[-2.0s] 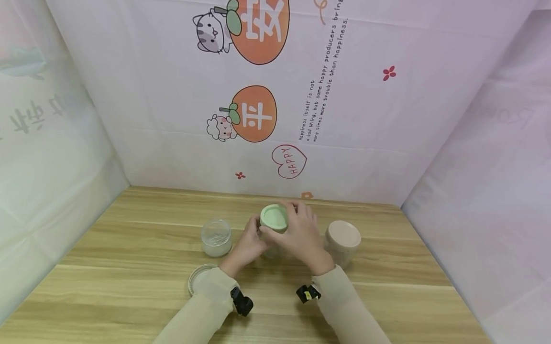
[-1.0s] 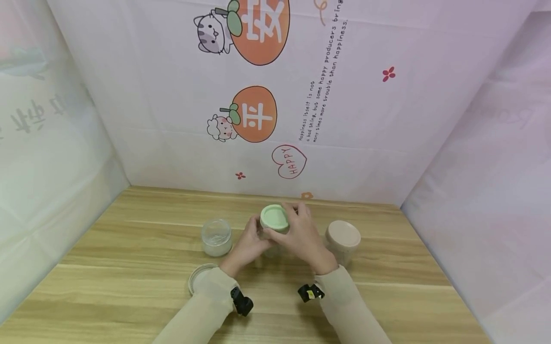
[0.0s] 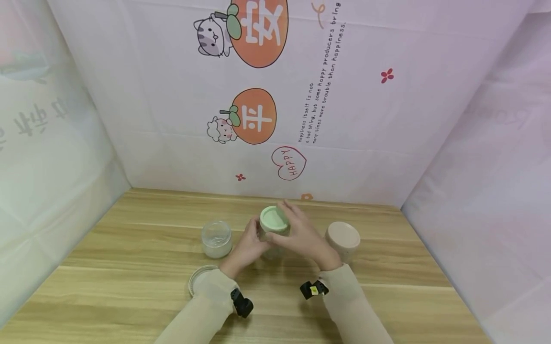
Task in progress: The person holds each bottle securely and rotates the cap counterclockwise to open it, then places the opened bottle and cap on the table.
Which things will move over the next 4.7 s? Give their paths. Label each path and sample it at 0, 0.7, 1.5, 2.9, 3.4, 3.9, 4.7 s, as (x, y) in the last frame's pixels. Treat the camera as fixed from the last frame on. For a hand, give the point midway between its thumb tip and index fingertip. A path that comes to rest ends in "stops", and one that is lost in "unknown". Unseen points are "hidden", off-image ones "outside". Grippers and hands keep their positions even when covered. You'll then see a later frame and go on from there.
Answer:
green jar lid: (275, 219) (273, 219) (274, 217) (281, 233) (287, 264) (284, 281) (274, 287)
right hand: (277, 218) (274, 218) (275, 215) (280, 232) (286, 260) (287, 279) (278, 284)

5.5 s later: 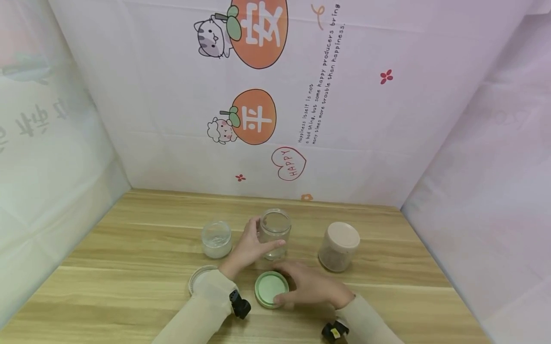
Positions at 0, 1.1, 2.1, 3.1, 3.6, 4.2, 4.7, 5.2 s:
left hand: (279, 229) (279, 219) (322, 231) (339, 245) stops
right hand: (276, 282) (300, 246) (337, 236) (348, 231) (345, 230) stops

